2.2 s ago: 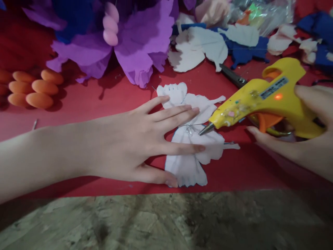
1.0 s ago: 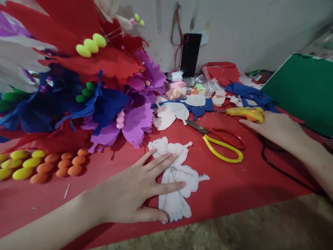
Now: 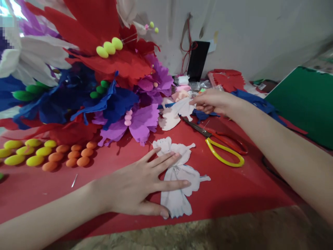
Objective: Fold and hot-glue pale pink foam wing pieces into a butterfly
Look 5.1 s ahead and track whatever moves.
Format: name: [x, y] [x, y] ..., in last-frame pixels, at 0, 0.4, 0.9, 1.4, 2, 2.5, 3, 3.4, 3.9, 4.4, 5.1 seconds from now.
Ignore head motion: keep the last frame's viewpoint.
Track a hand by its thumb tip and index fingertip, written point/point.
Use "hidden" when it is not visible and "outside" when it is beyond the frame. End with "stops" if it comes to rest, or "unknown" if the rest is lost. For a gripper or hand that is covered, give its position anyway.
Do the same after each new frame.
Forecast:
pale pink foam wing piece: [183, 108] [193, 109] [164, 140] [174, 141] [186, 174] [188, 195] [181, 187] [181, 187] [181, 187] [180, 185] [178, 186]
right hand: [186, 106]/[199, 104] [203, 104]/[208, 102] [177, 150]/[178, 154] [173, 145]/[183, 137] [187, 164]/[188, 150] [193, 175]/[195, 186] [191, 166]/[194, 175] [189, 164]/[192, 173] [190, 165]/[191, 172] [190, 166]/[191, 171] [192, 166]/[186, 165]

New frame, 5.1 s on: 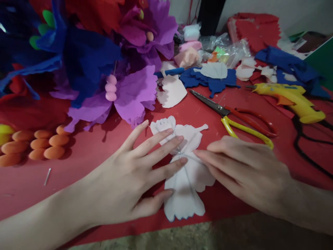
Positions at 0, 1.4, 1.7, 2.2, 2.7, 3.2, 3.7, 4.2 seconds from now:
pale pink foam butterfly: [181, 153] [181, 153] [181, 154] [185, 161] [194, 160] [190, 157] stops
pale pink foam wing piece: [186, 183] [186, 183] [185, 189] [205, 172] [208, 149] [202, 144] stops
left hand: [171, 188]/[186, 164] [170, 191]/[186, 160] [159, 173]/[172, 147] [165, 189]/[176, 164] [173, 234]/[192, 206] [185, 209]/[196, 172] [189, 212]/[193, 172] [190, 211]/[194, 172]
right hand: [207, 158]/[196, 155] [200, 174]/[186, 161] [205, 179]/[188, 160] [228, 240]/[197, 211] [214, 181]/[197, 146] [186, 200]/[184, 139] [186, 200]/[185, 137] [186, 195]/[184, 139]

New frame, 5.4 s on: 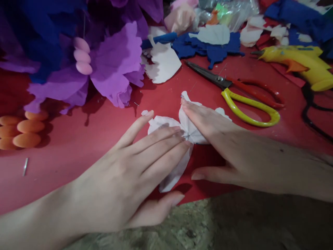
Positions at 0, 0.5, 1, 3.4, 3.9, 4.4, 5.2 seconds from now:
pale pink foam butterfly: [187, 135] [187, 135] [187, 135] [188, 130] [192, 136] [187, 149] [175, 136]
pale pink foam wing piece: [200, 121] [200, 121] [200, 121] [212, 134] [226, 166] [205, 199] [180, 168]
left hand: [179, 186]/[187, 150] [177, 174]/[180, 148] [177, 172]/[190, 154] unknown
right hand: [194, 171]/[184, 109] [220, 131]/[187, 115] [200, 155]/[182, 125] [213, 158]/[195, 126] [240, 162]/[204, 134] unknown

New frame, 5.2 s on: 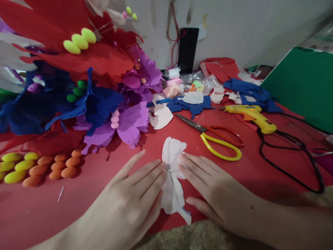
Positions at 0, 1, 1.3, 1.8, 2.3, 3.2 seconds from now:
yellow hot glue gun: [252, 115] [252, 110] [249, 115] [209, 133] [201, 137] [199, 140]
pale pink foam butterfly: [170, 169] [173, 162] stops
pale pink foam wing piece: [171, 193] [160, 178] stops
left hand: [160, 194]/[168, 180] [170, 204]/[173, 174] [173, 212]/[175, 175] [171, 211]/[177, 178] [174, 213]/[174, 175] [173, 211]/[174, 174]
right hand: [188, 194]/[178, 169] [256, 116]/[262, 112] [247, 122]/[246, 118] [208, 151]/[217, 138] [206, 153]/[215, 140] [207, 152]/[224, 153]

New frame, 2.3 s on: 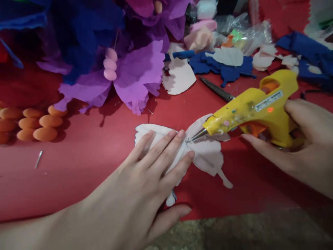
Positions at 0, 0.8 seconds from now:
yellow hot glue gun: [255, 108] [250, 112]
right hand: [247, 134]/[262, 119] [247, 134]/[276, 138]

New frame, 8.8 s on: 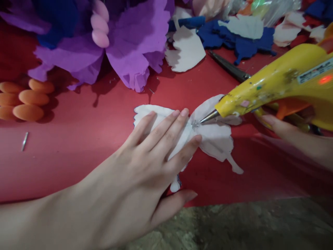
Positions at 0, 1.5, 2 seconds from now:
yellow hot glue gun: hidden [289, 84] [320, 54]
left hand: [198, 189]/[196, 139] [199, 190]/[201, 143] [188, 189]/[205, 146]

